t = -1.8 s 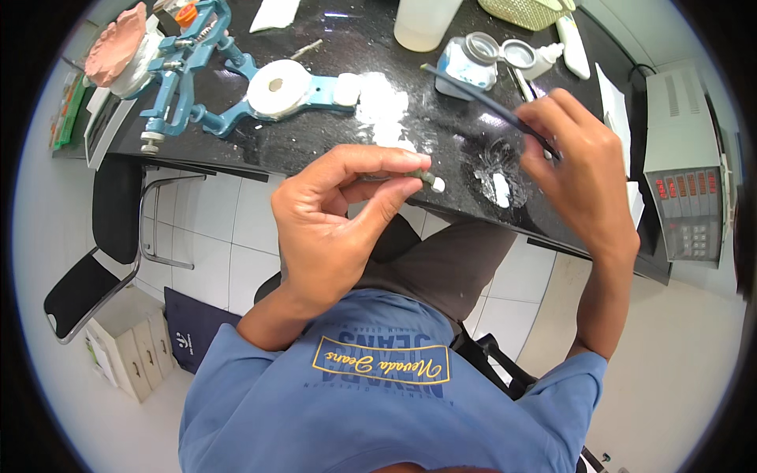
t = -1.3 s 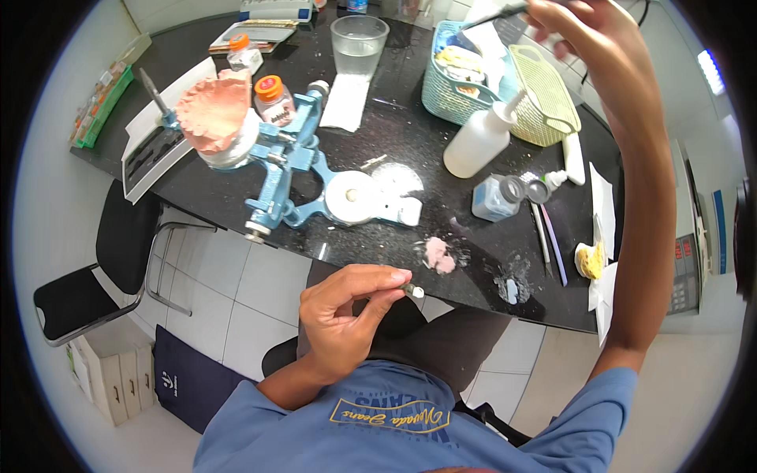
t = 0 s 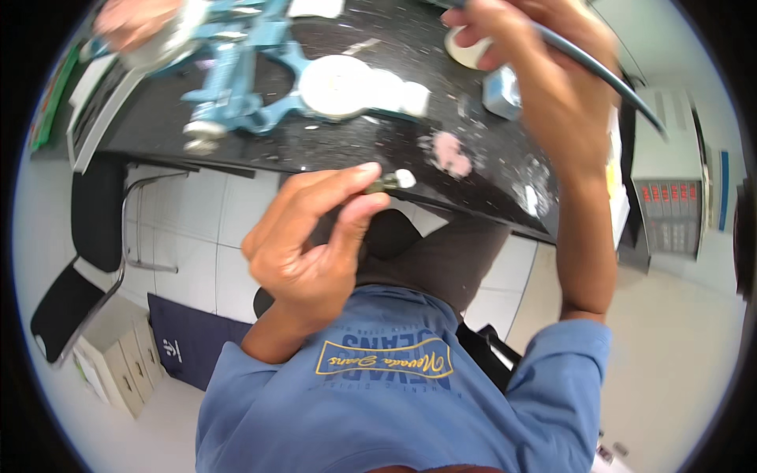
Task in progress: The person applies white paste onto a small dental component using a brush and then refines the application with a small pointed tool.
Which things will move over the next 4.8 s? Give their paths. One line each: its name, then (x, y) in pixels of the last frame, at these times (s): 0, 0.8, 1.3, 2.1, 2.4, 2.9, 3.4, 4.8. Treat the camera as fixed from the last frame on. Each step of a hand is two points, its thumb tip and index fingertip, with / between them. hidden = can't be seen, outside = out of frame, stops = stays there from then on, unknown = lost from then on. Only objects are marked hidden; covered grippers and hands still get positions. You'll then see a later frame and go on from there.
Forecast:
dark-handled fine brush: (535, 27) (582, 249) (578, 248) (585, 249) (581, 250) (587, 249) (563, 253) (560, 250)
small green dental die with white crown: (394, 181) (511, 204) (514, 204) (513, 207) (514, 211) stops
left hand: (379, 192)/(367, 170) (490, 215)/(506, 201) (499, 214)/(516, 198) (497, 218)/(517, 206) (497, 224)/(521, 210) (497, 223)/(522, 208) (500, 218)/(527, 208) (510, 229)/(522, 215)
right hand: (492, 8)/outside (560, 238)/(573, 229) (556, 239)/(572, 229) (566, 237)/(577, 232) (560, 240)/(573, 233) (564, 241)/(578, 234) (545, 262)/(571, 247) (540, 260)/(565, 245)

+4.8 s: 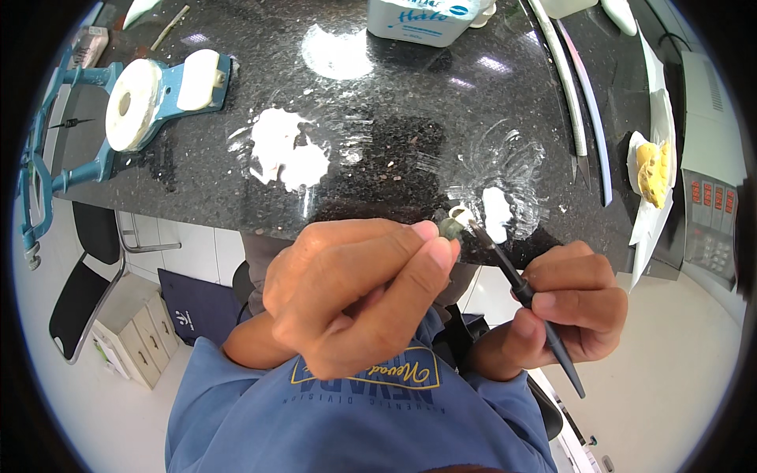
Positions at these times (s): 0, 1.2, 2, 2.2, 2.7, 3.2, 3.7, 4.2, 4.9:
dark-handled fine brush: (532, 303) (530, 305) (537, 307) (532, 307) (586, 292) (576, 300) (576, 300) (557, 307) (528, 304)
left hand: (441, 252)/(445, 242) (441, 247)/(446, 240) (442, 241)/(441, 244) (442, 242)/(446, 244) (434, 246)/(442, 242) (429, 234)/(434, 231) (428, 236)/(434, 227) (419, 241)/(435, 235) (433, 235)/(444, 239)
right hand: (493, 309)/(542, 298) (489, 313)/(537, 303) (496, 314)/(545, 303) (492, 313)/(537, 304) (548, 305)/(582, 285) (552, 269)/(575, 266) (541, 267)/(569, 267) (512, 316)/(555, 302) (486, 303)/(535, 293)

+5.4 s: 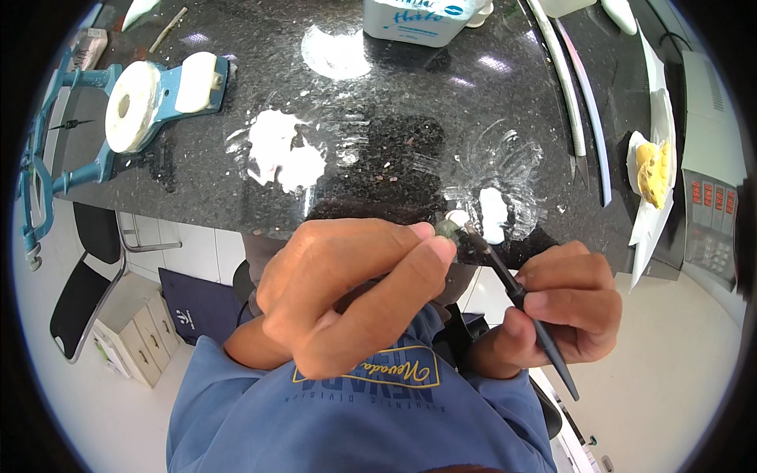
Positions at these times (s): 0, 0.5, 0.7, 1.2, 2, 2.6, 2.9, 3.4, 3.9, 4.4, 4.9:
dark-handled fine brush: (528, 307) (526, 307) (528, 307) (527, 308) (527, 306) (529, 307) (529, 307) (530, 307) (589, 290) (579, 295) (574, 300)
left hand: (429, 235)/(441, 244) (434, 236)/(443, 247) (435, 237)/(444, 247) (437, 238)/(446, 248) (431, 237)/(445, 251) (429, 238)/(448, 251) (432, 240)/(446, 252) (437, 243)/(445, 250) (427, 241)/(436, 240) (409, 233)/(405, 218) (408, 239)/(408, 219)
right hand: (483, 305)/(530, 296) (485, 307)/(530, 301) (487, 309)/(530, 300) (487, 309)/(530, 301) (485, 310)/(527, 299) (487, 310)/(529, 299) (486, 311)/(527, 300) (489, 309)/(531, 297) (551, 300)/(588, 273) (548, 269)/(576, 260) (545, 270)/(568, 268)

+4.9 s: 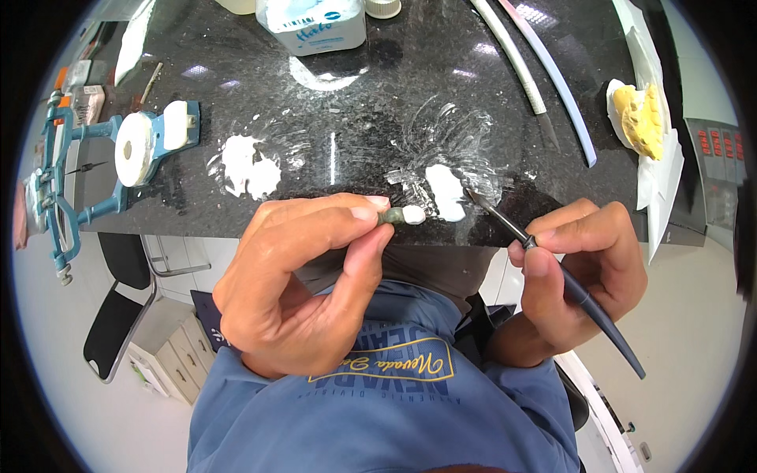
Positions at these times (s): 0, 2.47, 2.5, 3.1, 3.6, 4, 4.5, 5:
dark-handled fine brush: (562, 272) (516, 281) (516, 281) (516, 282) (554, 278) (565, 268) (561, 275) (563, 276)
small green dental die with white crown: (401, 215) (419, 208) (419, 208) (419, 209) (421, 209) (415, 209) stops
left hand: (377, 227)/(357, 206) (388, 227)/(384, 217) (388, 227)/(384, 216) (390, 227)/(385, 215) (386, 226)/(383, 211) (397, 224)/(384, 202) stops
right hand: (525, 242)/(551, 237) (476, 284)/(515, 265) (477, 284)/(515, 264) (478, 284)/(516, 264) (515, 277)/(547, 257) (535, 239)/(563, 240) (524, 245)/(550, 242) (529, 244)/(554, 244)

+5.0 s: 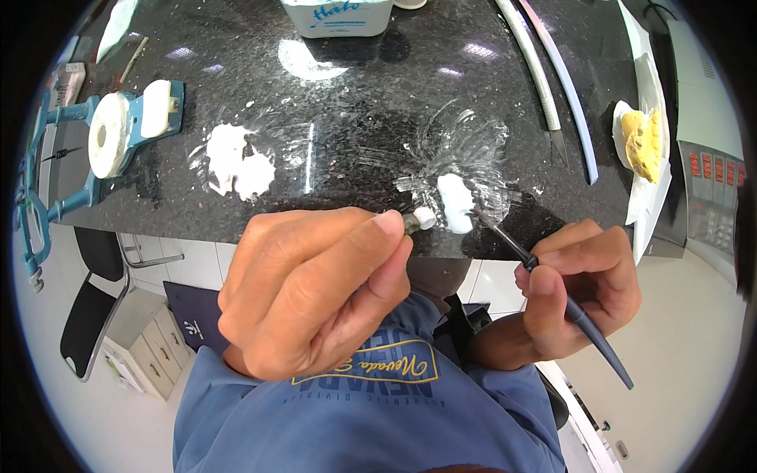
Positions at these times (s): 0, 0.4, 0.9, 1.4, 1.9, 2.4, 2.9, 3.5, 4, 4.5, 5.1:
dark-handled fine brush: (559, 291) (549, 294) (515, 301) (516, 298) (520, 299) (515, 298) (513, 296) (516, 298) (513, 298) (508, 301) (522, 295)
left hand: (391, 233)/(390, 214) (389, 238)/(391, 220) (392, 246)/(398, 222) (393, 249)/(398, 222) (390, 234)/(395, 232) (389, 242)/(396, 230) (393, 235)/(395, 227) (395, 234)/(395, 237) (394, 234)/(392, 236) unknown
right hand: (527, 257)/(552, 259) (514, 284)/(553, 271) (466, 296)/(516, 279) (471, 296)/(512, 274) (472, 298)/(515, 276) (469, 296)/(509, 277) (472, 298)/(509, 277) (469, 299)/(505, 277) (471, 295)/(506, 279) (466, 298)/(502, 284) (471, 294)/(511, 277)

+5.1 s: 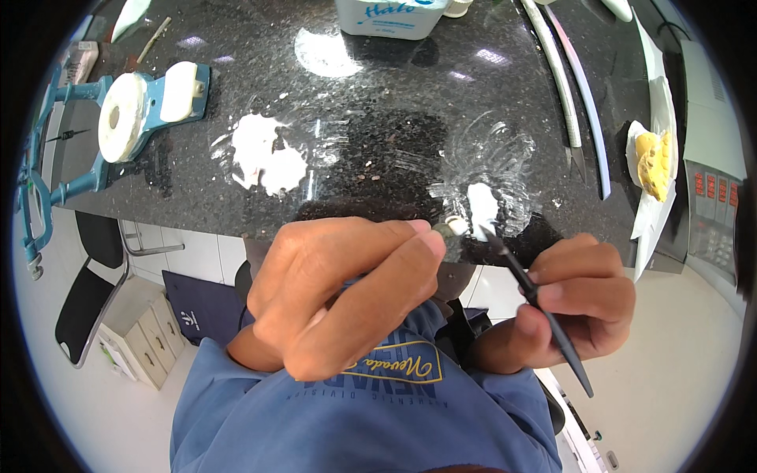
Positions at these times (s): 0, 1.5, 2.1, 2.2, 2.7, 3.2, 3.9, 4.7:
dark-handled fine brush: (541, 304) (582, 282) (573, 297) (570, 298) (568, 299) (569, 298) (531, 310) (544, 307)
left hand: (412, 238)/(427, 239) (433, 236)/(420, 221) (420, 238)/(420, 229) (418, 235)/(421, 230) (416, 235)/(420, 225) (396, 240)/(415, 214) (399, 229)/(419, 199) (405, 229)/(422, 199)
right hand: (491, 301)/(532, 286) (546, 258)/(580, 249) (535, 264)/(566, 261) (538, 266)/(565, 261) (535, 268)/(563, 260) (538, 271)/(564, 263) (492, 307)/(533, 291) (506, 303)/(544, 290)

